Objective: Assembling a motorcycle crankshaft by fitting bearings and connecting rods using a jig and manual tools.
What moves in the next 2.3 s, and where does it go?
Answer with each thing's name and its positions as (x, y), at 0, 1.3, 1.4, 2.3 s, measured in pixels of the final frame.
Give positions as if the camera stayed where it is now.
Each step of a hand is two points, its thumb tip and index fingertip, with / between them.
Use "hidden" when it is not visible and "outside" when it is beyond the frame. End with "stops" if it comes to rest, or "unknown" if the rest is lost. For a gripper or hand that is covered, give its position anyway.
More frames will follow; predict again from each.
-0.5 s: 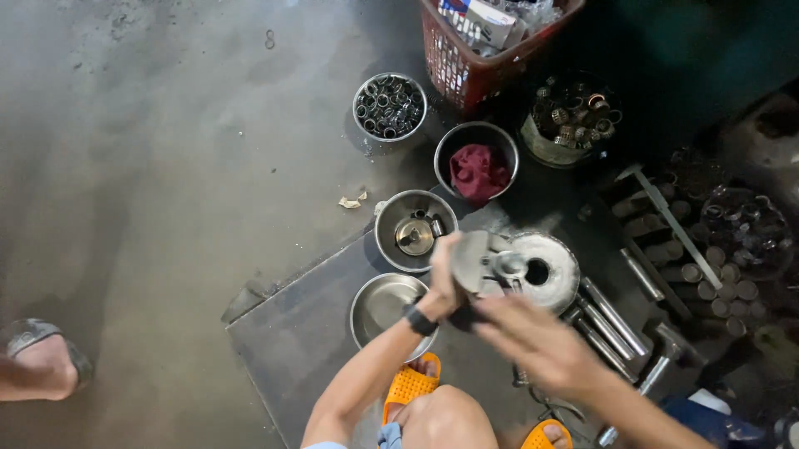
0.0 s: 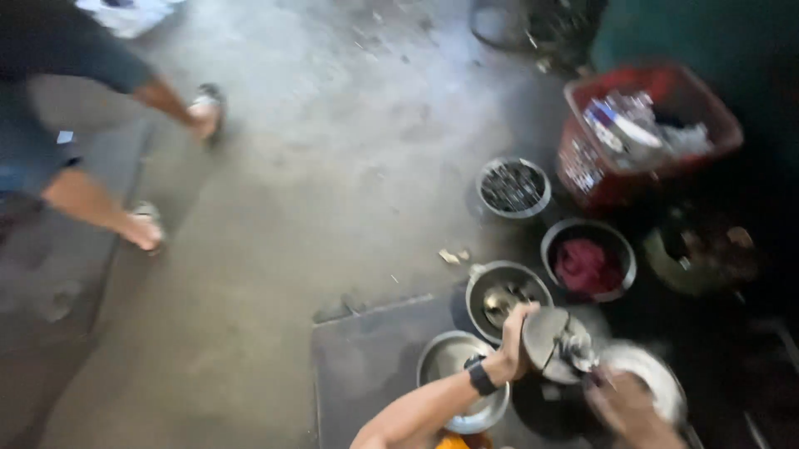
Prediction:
steel crankshaft half with connecting rod: (557, 343) (383, 197) (353, 173) (572, 349)
left hand: (535, 305)/(539, 320) (292, 175)/(371, 154) (259, 157)/(341, 139) (540, 325)/(568, 302)
right hand: (589, 388)/(590, 377) (665, 338)/(678, 295) (635, 339)/(635, 299) (684, 399)/(615, 365)

